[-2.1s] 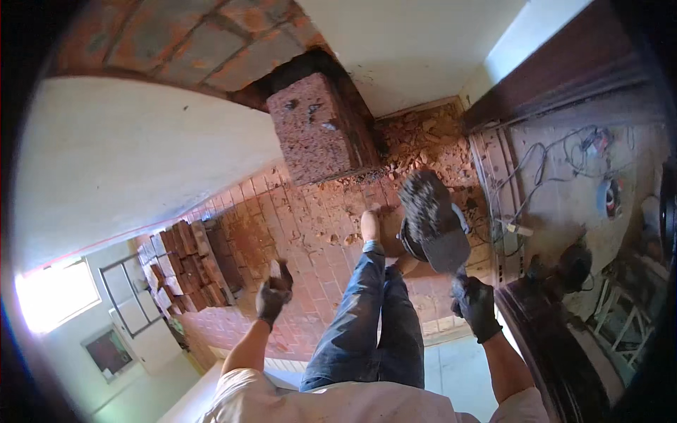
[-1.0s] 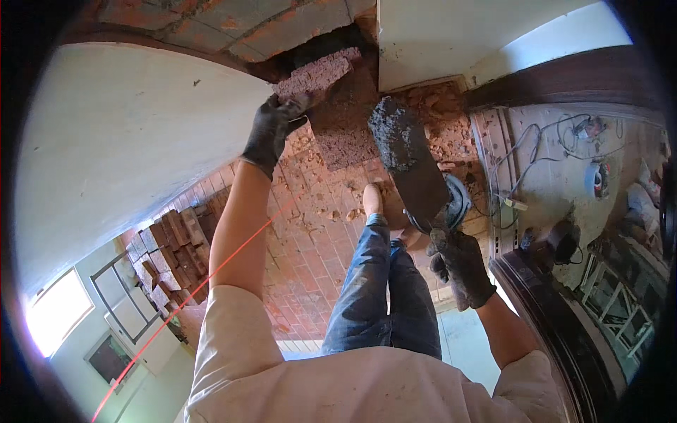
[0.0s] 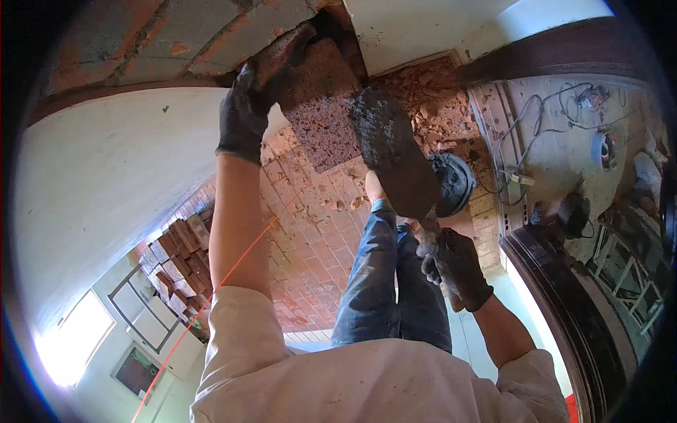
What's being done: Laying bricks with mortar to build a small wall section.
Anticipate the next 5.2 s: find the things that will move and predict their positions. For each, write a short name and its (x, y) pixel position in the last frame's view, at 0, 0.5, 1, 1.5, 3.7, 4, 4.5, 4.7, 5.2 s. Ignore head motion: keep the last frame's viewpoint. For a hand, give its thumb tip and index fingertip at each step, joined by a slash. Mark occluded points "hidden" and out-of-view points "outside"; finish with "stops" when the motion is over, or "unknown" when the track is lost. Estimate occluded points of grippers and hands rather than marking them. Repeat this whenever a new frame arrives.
steel brick trowel: (415, 192) (416, 196) (472, 219) (548, 265) (640, 280) (526, 262) (564, 255) hidden (618, 310)
broken red brick piece: (279, 59) (239, 194) (365, 235) (490, 288) (472, 215) (476, 220) (486, 207) (480, 211) (561, 255)
left hand: (267, 76)/(260, 62) (218, 214)/(222, 199) (345, 254)/(342, 231) (472, 290)/(503, 255) (480, 209)/(480, 173) (477, 238)/(493, 212) (487, 215)/(490, 182) (478, 210)/(481, 182) (540, 281)/(575, 201)
right hand: (430, 237)/(425, 249) (429, 243)/(426, 252) (476, 251)/(480, 242) (520, 307)/(511, 306) (559, 347)/(533, 346) (524, 328)/(506, 317) (530, 300)/(524, 303) unknown

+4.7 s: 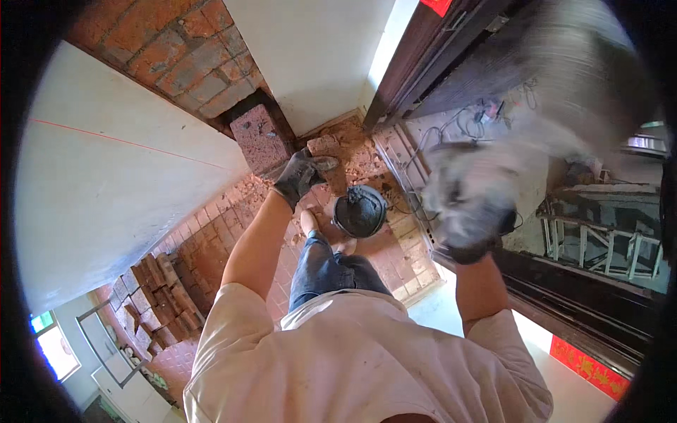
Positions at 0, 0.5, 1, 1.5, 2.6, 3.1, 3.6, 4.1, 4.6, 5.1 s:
steel brick trowel: (545, 122) (444, 166) (368, 179) (477, 163) (359, 219) (358, 222) (335, 191) (293, 118) stops
broken red brick piece: (329, 162) (320, 126) (317, 151) (323, 154) (221, 141) (236, 115) (241, 115) (243, 115) (247, 109) (247, 108)
left hand: (323, 157)/(328, 150) (299, 125)/(320, 111) (310, 146)/(322, 137) (314, 152)/(318, 134) (209, 148)/(214, 141) (235, 132)/(231, 123) (225, 123)/(227, 120) (222, 119)/(226, 122) (231, 116)/(234, 117) (237, 111)/(237, 110)
right hand: (472, 186)/(436, 198) (424, 234)/(415, 242) (387, 240)/(384, 246) (404, 230)/(396, 231) (374, 262)/(365, 273) (363, 262)/(355, 273) (347, 228)/(345, 233) (312, 133)/(323, 140) (309, 129)/(322, 135) (318, 133)/(326, 133)

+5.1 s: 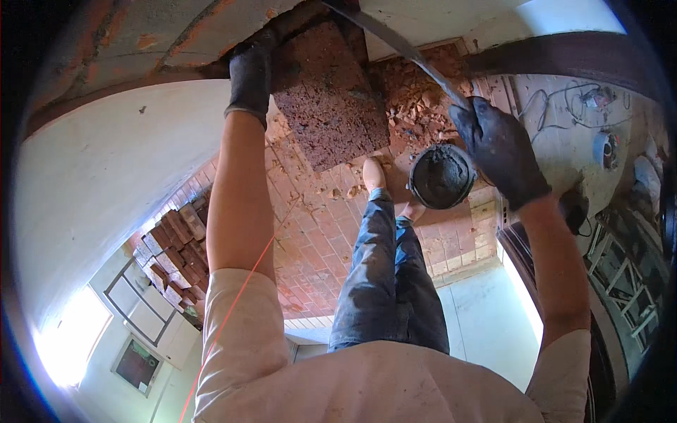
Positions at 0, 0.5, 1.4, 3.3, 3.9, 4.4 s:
steel brick trowel: (407, 51) (371, 51) (366, 58) (440, 185) (436, 193) (421, 182)
broken red brick piece: (291, 23) (260, 27) (263, 17) hidden hidden hidden
left hand: (267, 31)/(268, 29) (254, 32)/(257, 22) (251, 26)/(257, 21) (214, 39)/(227, 21) (215, 41)/(221, 25) (208, 58)/(216, 39)
right hand: (458, 112)/(467, 108) (438, 119)/(441, 109) (418, 119)/(424, 112) (436, 203)/(429, 208) (433, 205)/(430, 214) (418, 201)/(413, 204)

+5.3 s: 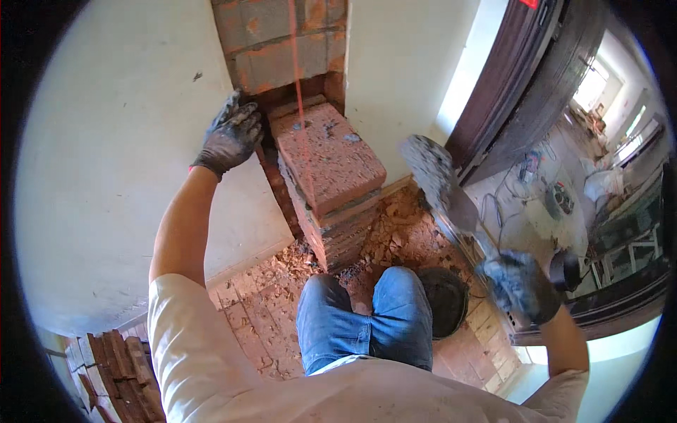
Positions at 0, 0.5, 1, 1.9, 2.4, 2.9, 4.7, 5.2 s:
steel brick trowel: (463, 215) (365, 102) (332, 105) (348, 119) (339, 107) (389, 180) (431, 326) (453, 298)
left hand: (254, 135)/(260, 122) (261, 131)/(263, 120) (262, 133)/(263, 121) (262, 135)/(264, 123) (259, 136)/(264, 125) (241, 136)/(248, 120) (233, 98)/(240, 81) (230, 102)/(237, 82)
right hand: (490, 268)/(488, 273) (410, 117)/(417, 128) (365, 116)/(365, 124) (380, 126)/(378, 140) (370, 120)/(368, 133) (422, 232)/(420, 224) (428, 346)/(423, 356) (455, 331)/(453, 337)

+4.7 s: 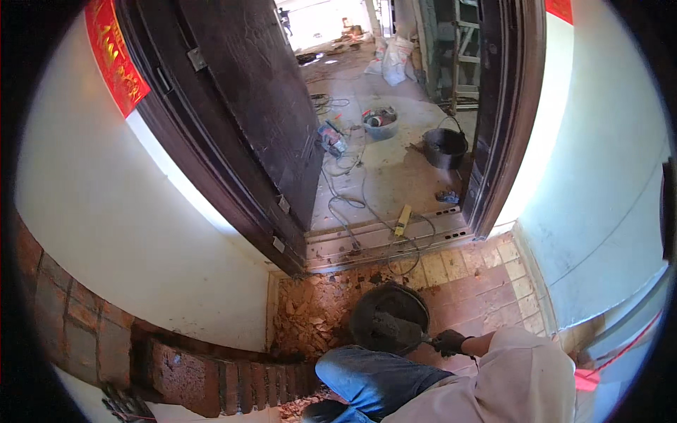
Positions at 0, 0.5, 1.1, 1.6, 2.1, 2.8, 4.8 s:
steel brick trowel: (410, 334) (386, 315) (172, 348) (142, 354) (126, 341) (140, 341) (133, 342)
right hand: (429, 346)/(437, 351) (420, 328)/(426, 330) (197, 349)/(213, 345) (151, 354)/(154, 338) (123, 320)/(128, 314) (152, 322)/(151, 319) (135, 319)/(142, 314)

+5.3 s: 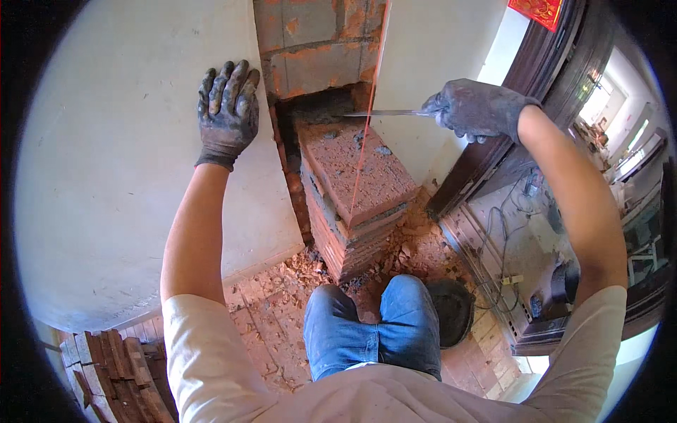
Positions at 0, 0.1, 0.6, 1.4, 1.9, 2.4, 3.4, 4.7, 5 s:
steel brick trowel: (394, 113) (391, 108) (376, 111) (472, 239) (438, 330) (445, 339) (394, 122) (361, 80) (356, 79)
right hand: (453, 120)/(445, 118) (457, 114)/(443, 109) (440, 109)/(431, 106) (490, 291)/(486, 280) (444, 339)/(441, 346) (438, 362)/(436, 364) (449, 144)/(443, 135) (409, 43)/(395, 42) (405, 37)/(394, 36)

